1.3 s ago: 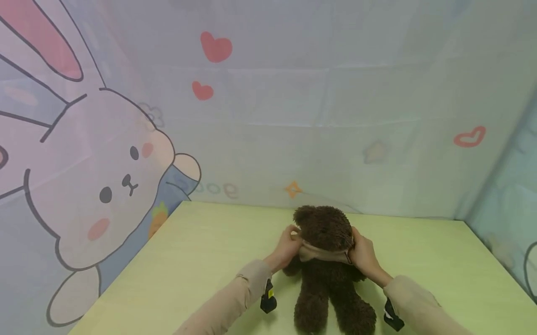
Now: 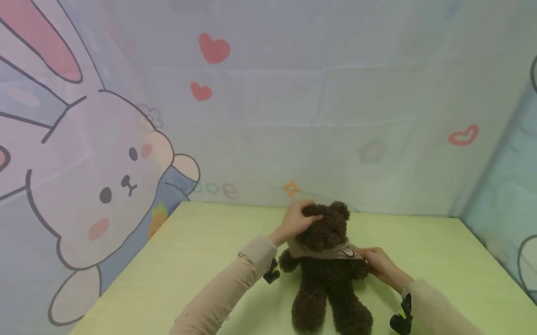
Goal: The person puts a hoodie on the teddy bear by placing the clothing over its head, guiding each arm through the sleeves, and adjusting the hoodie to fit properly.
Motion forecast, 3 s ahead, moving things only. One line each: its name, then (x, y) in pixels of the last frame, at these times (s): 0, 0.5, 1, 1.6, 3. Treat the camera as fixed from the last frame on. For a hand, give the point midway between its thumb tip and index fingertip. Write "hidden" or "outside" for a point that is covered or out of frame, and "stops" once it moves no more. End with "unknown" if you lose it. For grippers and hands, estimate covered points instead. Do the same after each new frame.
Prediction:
brown teddy bear: (326, 266) (326, 263) (326, 263) (326, 262) (327, 230)
beige toy hoodie with badge: (327, 252) (327, 247) (325, 244) (330, 243) (325, 217)
left hand: (317, 208) (302, 207) (302, 236) (302, 235) (325, 224)
right hand: (345, 239) (349, 235) (346, 242) (345, 242) (330, 224)

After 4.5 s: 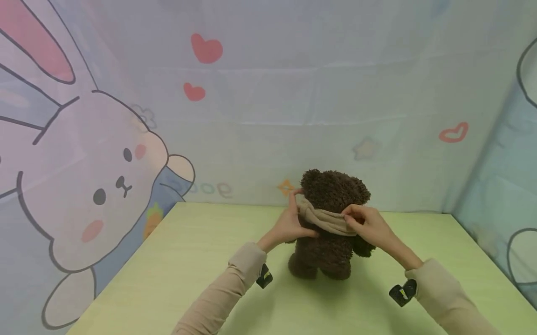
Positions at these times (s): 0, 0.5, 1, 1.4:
brown teddy bear: (329, 226) (322, 224) (316, 224) (316, 225)
left hand: (308, 209) (299, 212) (295, 212) (299, 219)
right hand: (335, 214) (335, 218) (342, 223) (331, 244)

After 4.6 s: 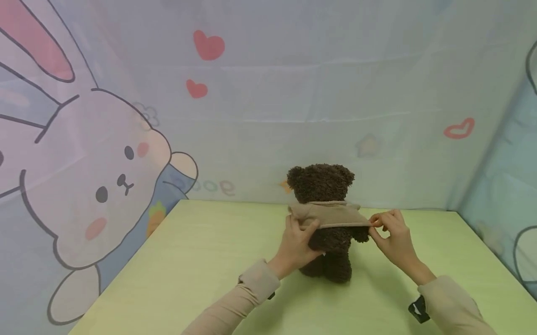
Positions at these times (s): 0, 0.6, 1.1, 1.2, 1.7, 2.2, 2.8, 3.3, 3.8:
brown teddy bear: (325, 223) (325, 225) (323, 227) (325, 227) (331, 223) (328, 227) (326, 229) (325, 229) (320, 235)
beige toy hoodie with badge: (326, 214) (328, 217) (326, 220) (327, 220) (328, 217) (319, 224) (315, 224) (318, 221) (319, 226)
left hand: (318, 232) (313, 229) (314, 231) (312, 231) (304, 218) (316, 217) (302, 217) (300, 214) (308, 224)
right hand: (362, 220) (350, 241) (343, 223) (345, 220) (334, 223) (329, 226) (335, 226) (342, 216) (338, 222)

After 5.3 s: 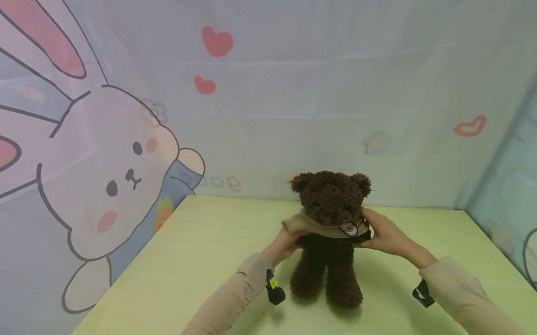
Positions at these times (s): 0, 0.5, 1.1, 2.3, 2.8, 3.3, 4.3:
right hand: (347, 223) (355, 226) (359, 229) (365, 207) (355, 207) stops

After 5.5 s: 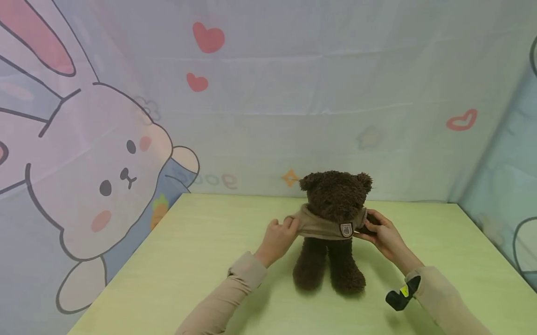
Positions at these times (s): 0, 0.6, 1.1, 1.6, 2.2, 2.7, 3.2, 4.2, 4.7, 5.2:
brown teddy bear: (331, 233) (329, 232) (326, 232) (322, 232) (323, 236) (323, 242) stops
beige toy hoodie with badge: (328, 226) (328, 225) (323, 226) (321, 229) (320, 229) (321, 235) stops
left hand: (293, 220) (298, 216) (290, 212) (294, 208) (292, 211) (285, 222) (292, 217) (294, 220) (306, 219) (302, 223)
right hand: (354, 211) (353, 213) (350, 212) (347, 213) (343, 212) (350, 218) (341, 211) (342, 214) (330, 218) (333, 221)

